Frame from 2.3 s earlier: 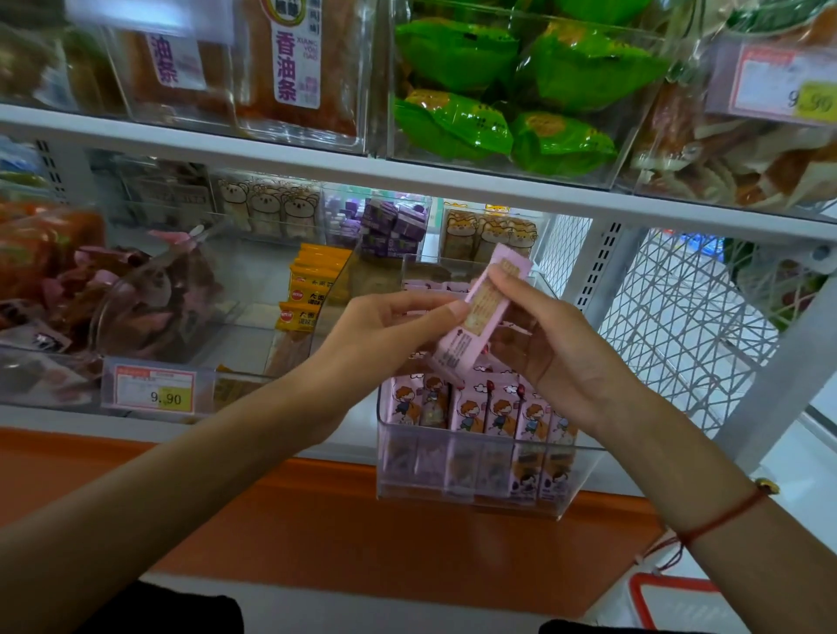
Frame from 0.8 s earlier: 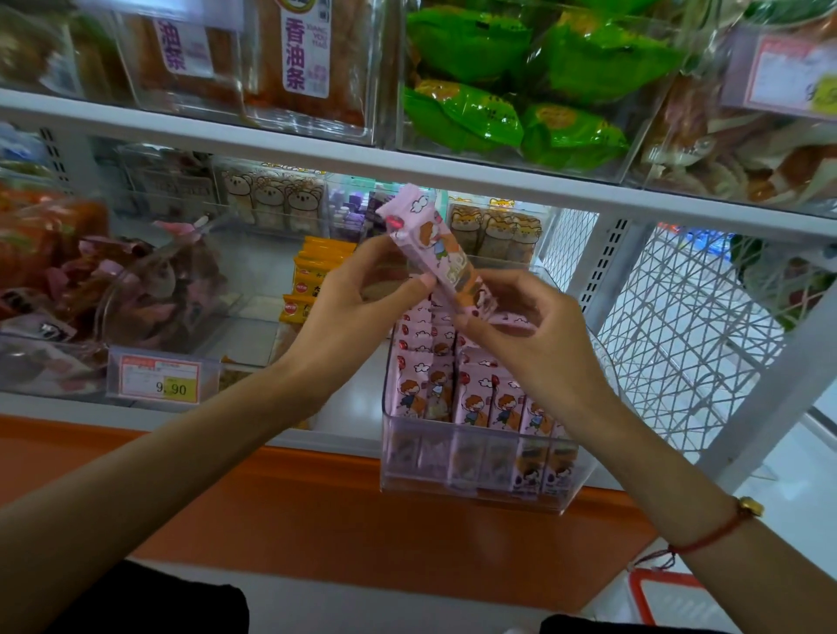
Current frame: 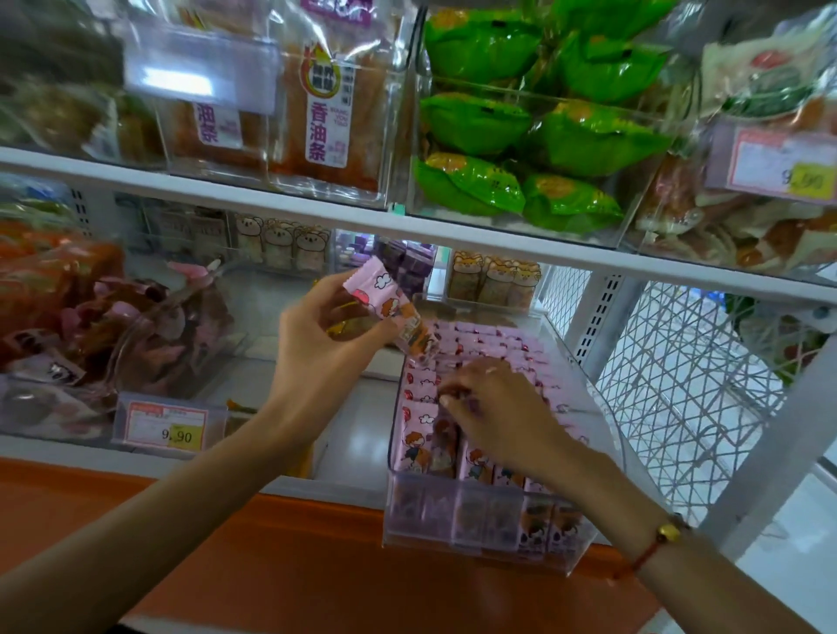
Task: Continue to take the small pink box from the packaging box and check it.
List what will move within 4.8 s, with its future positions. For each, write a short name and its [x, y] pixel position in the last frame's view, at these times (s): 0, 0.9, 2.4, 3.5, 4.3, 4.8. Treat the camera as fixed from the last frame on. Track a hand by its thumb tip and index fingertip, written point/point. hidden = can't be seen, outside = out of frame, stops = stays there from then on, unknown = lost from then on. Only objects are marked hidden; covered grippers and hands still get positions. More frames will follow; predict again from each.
small pink snack box: [392, 309] [454, 372] hidden hidden hidden hidden
small pink snack box: hidden hidden [455, 358] [462, 355] [473, 360] [456, 336]
left hand: [404, 322]/[390, 276] [460, 386]/[461, 333] [452, 314]/[455, 307] [467, 371]/[462, 324] [454, 367]/[481, 341] [455, 358]/[457, 307]
right hand: [442, 391]/[435, 384] [456, 450]/[440, 416] [454, 446]/[467, 370] [474, 355]/[467, 336] [467, 353]/[490, 308] [464, 366]/[480, 303]

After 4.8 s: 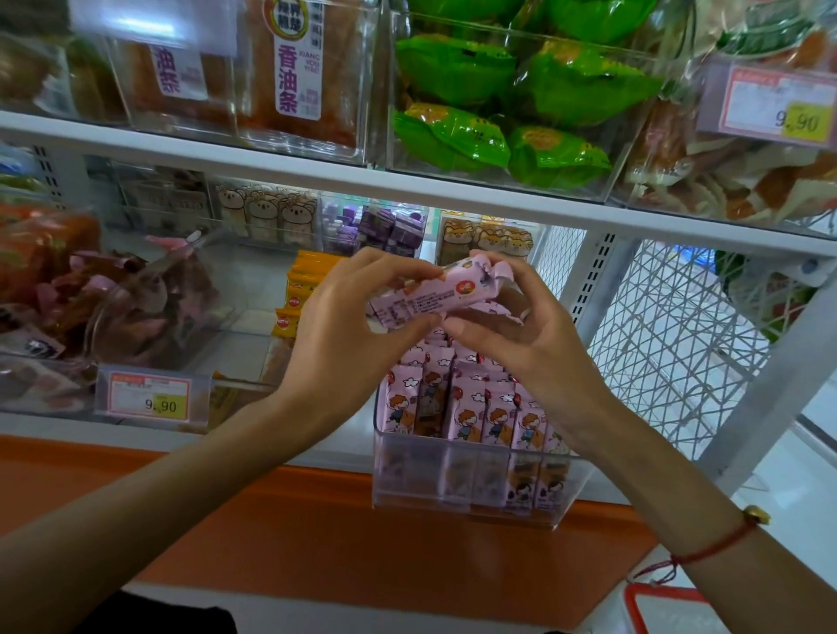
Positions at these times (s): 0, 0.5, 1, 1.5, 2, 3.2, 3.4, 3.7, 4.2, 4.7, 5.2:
small pink snack box: [438, 293] [475, 297] [469, 350] [436, 403] [433, 417] stops
small pink snack box: hidden hidden hidden hidden hidden [470, 271] [472, 309] [467, 368] [467, 344] [463, 335] [456, 339]
left hand: [439, 317]/[439, 264] [454, 321]/[457, 286] [418, 328]/[393, 275] [395, 361]/[395, 332] [393, 330]/[388, 295] [392, 324]/[402, 317] [392, 327]/[397, 319] [433, 332]/[432, 307] [459, 348]/[463, 335] [471, 371]/[469, 310] [459, 331]/[465, 347]
right hand: [447, 324]/[464, 261] [477, 307]/[484, 270] [467, 320]/[487, 287] [426, 399]/[428, 364] [460, 313]/[454, 294] [500, 243]/[504, 246] [518, 269]/[518, 267] [510, 318]/[500, 321] [518, 302]/[491, 317] [497, 321]/[478, 315] [482, 323]/[469, 318]

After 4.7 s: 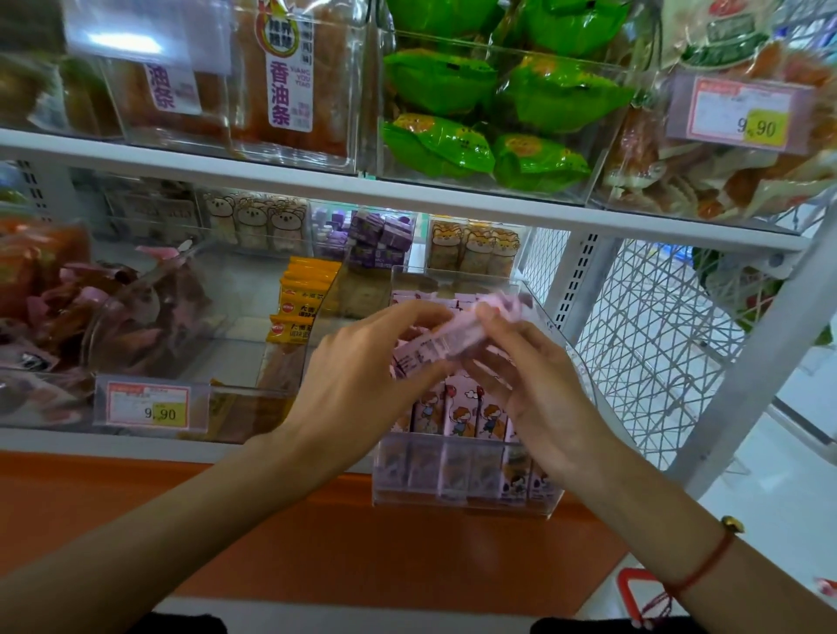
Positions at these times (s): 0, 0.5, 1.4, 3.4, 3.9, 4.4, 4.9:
small pink snack box: [455, 335] [449, 339] [436, 307] [445, 273] hidden hidden hidden
left hand: [463, 368]/[460, 310] [451, 331]/[457, 346] [450, 327]/[406, 277] [452, 269]/[447, 255] unknown
right hand: [487, 320]/[468, 315] [473, 322]/[460, 318] [444, 348]/[450, 299] [444, 321]/[440, 299] [465, 367]/[451, 338] [463, 383]/[454, 353] [461, 384]/[454, 356]

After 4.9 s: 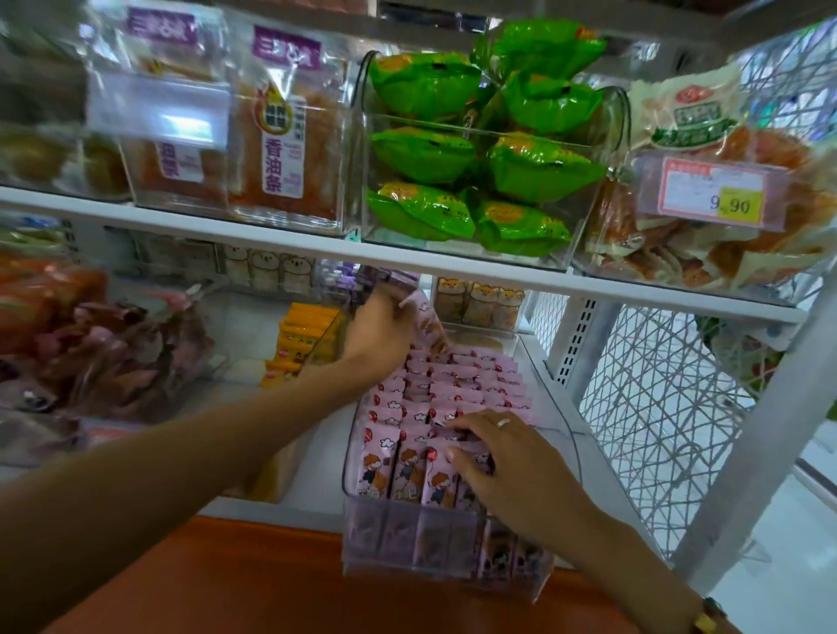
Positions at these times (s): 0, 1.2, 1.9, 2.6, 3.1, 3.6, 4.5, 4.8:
small pink snack box: [426, 324] [439, 395] [443, 378] [446, 373] [432, 391] [445, 375] [418, 356] [398, 322]
left hand: [410, 296]/[408, 307] [456, 452]/[440, 379] [437, 417]/[445, 357] [426, 406]/[441, 364] [424, 413]/[429, 364] [420, 392]/[416, 345] [405, 369]/[400, 325] [386, 336]/[370, 307]
right hand: [441, 445]/[437, 414] [423, 405]/[421, 393] [441, 391]/[454, 365] [444, 389]/[463, 337] [445, 382]/[445, 368] [475, 395]/[476, 358] [445, 406]/[449, 362] [446, 439]/[456, 380]

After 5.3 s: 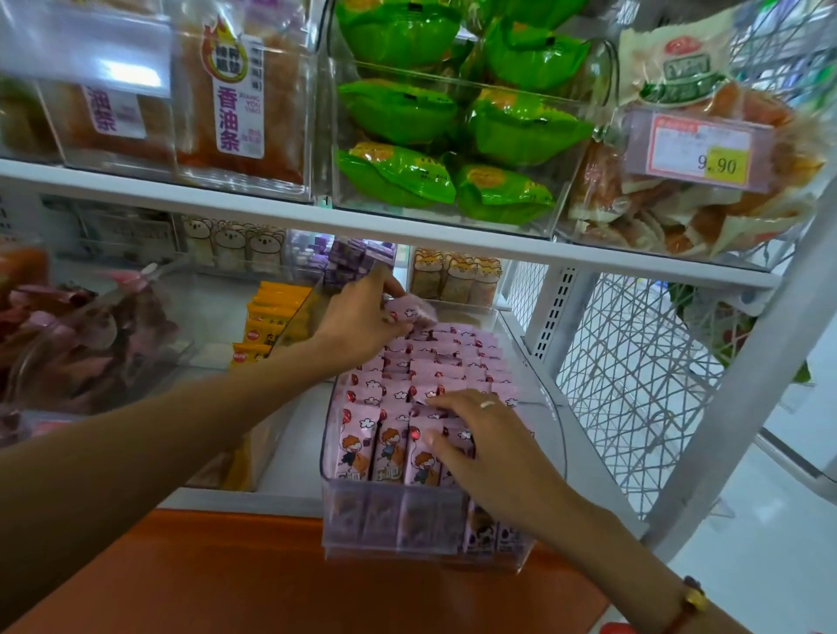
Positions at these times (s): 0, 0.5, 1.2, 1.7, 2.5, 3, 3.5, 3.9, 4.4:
small pink snack box: hidden hidden hidden [388, 331] [424, 358] [408, 361] [417, 385] [416, 351] [395, 341]
left hand: [414, 321]/[400, 292] [427, 329]/[423, 296] [421, 317]/[423, 323] [356, 277]/[364, 275] [426, 400]/[416, 346] [421, 391]/[415, 337] [419, 365]/[417, 389] [403, 375]/[414, 326] [404, 363]/[388, 336]
right hand: [420, 425]/[418, 387] [421, 428]/[412, 405] [423, 424]/[412, 382] [408, 384]/[424, 328] [430, 357]/[421, 360] [414, 374]/[433, 341] [432, 355]/[430, 349] [419, 371]/[434, 320] [375, 402]/[415, 320]

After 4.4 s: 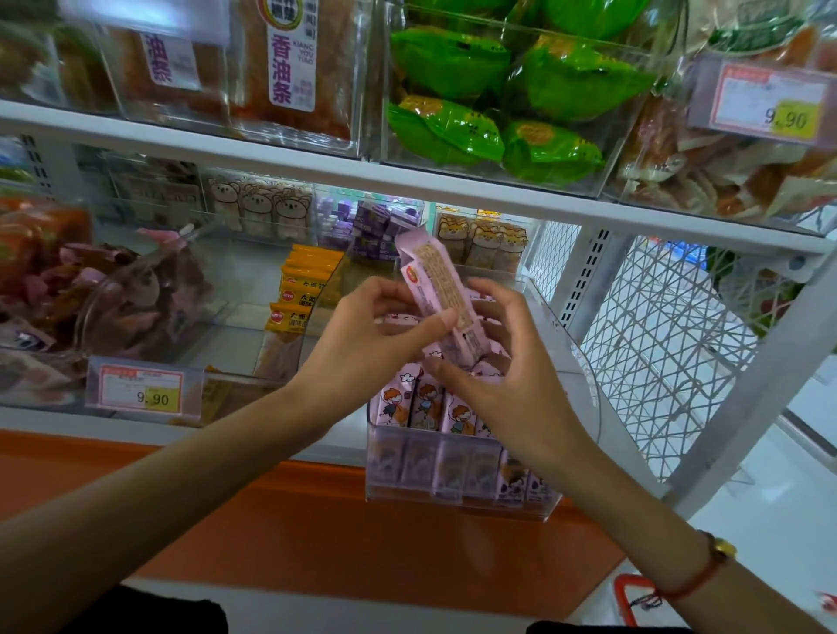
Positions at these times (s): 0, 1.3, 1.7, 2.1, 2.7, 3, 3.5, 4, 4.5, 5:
small pink snack box: [442, 297] [412, 267] [438, 282] [453, 281] hidden hidden hidden hidden hidden hidden
small pink snack box: hidden hidden hidden hidden hidden hidden [425, 276] [446, 310] [459, 300] [451, 314]
left hand: [453, 317]/[433, 294] [402, 272]/[391, 240] [442, 289]/[443, 255] [459, 289]/[458, 263] [463, 314]/[458, 308] [465, 284]/[458, 282] [390, 230]/[392, 234] [409, 301]/[414, 269] [461, 346]/[442, 293] [461, 350]/[453, 285]
right hand: [424, 354]/[462, 278] [459, 364]/[462, 320] [439, 389]/[444, 341] [440, 392]/[444, 343] [458, 376]/[452, 336] [457, 377]/[452, 342] [456, 337]/[464, 286] [450, 317]/[440, 307] [455, 318]/[454, 308] [450, 323]/[471, 295]

